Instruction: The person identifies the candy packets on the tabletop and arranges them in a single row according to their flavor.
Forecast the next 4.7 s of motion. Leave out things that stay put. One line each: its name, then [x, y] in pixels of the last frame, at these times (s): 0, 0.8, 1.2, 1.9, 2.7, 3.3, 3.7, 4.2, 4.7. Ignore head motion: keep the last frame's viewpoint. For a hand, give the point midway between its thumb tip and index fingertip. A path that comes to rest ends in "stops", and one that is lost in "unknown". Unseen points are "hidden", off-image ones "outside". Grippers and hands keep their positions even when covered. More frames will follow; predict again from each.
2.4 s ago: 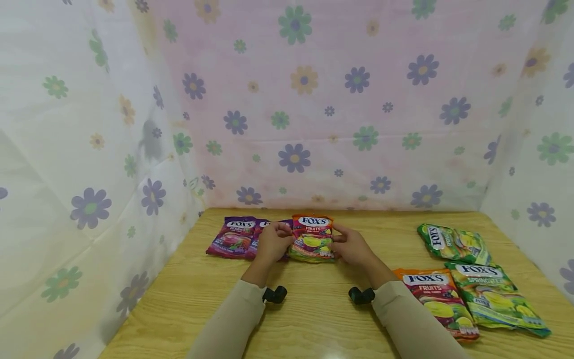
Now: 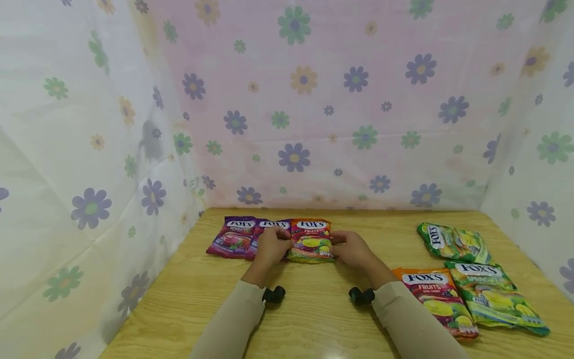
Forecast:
orange Fox's Fruits candy packet: [437, 301] [437, 301] [437, 301] [437, 301] [437, 301] [433, 301] [421, 297] [419, 295] [415, 290]
left hand: [286, 240] [308, 243] [328, 251] [361, 276] [396, 294] [400, 295] [391, 290] [390, 290] [388, 285]
right hand: [323, 241] [333, 233] [352, 238] [410, 255] [447, 285] [442, 288] [436, 287] [435, 288] [428, 281]

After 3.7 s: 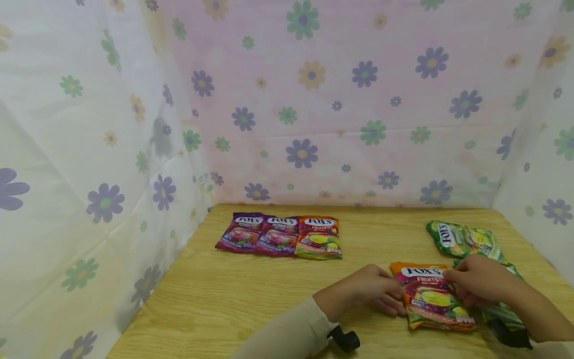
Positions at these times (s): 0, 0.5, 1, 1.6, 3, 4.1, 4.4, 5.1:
orange Fox's Fruits candy packet: [431, 296] [430, 294] [425, 289] [415, 272] [374, 232] [363, 234] [360, 237] [358, 236]
left hand: [399, 288] [399, 288] [396, 282] [385, 269] [350, 227] [340, 228] [339, 230] [336, 231]
right hand: [446, 286] [444, 287] [437, 279] [424, 267] [382, 226] [373, 232] [371, 234] [368, 237]

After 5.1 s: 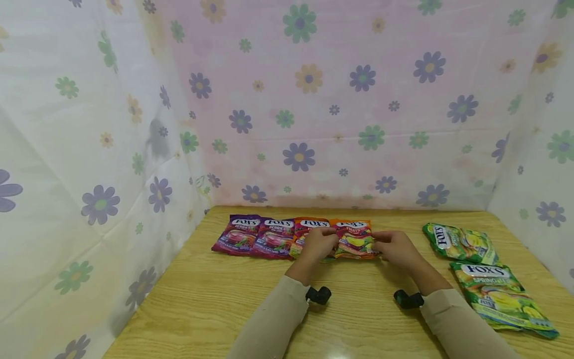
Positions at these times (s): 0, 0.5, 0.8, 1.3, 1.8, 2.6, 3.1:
left hand: [333, 233] [331, 233] [330, 233] [329, 233] [328, 232] [340, 230] [378, 234]
right hand: [365, 240] [362, 241] [361, 242] [359, 242] [361, 242] [381, 231] [421, 219]

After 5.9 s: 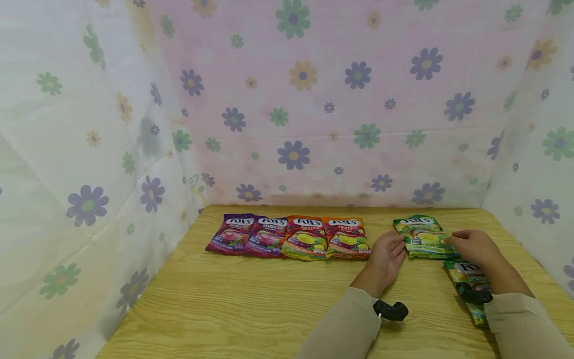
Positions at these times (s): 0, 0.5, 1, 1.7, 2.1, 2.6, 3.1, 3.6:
green Fox's candy packet: hidden [426, 238] [419, 229] [399, 229] [394, 232] [390, 237] [387, 240] [387, 241]
left hand: [394, 233] [394, 232] [388, 227] [372, 226] [368, 227] stops

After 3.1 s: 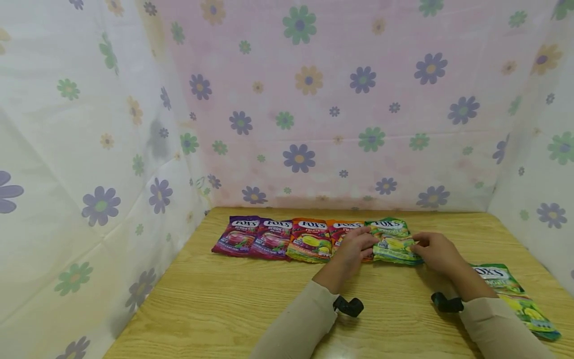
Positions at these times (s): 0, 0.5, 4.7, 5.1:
green Fox's candy packet: [509, 298] [509, 298] [474, 271] [462, 249]
left hand: [369, 231] [370, 233] [454, 267] [442, 252]
right hand: [405, 243] [405, 243] [486, 253] [476, 235]

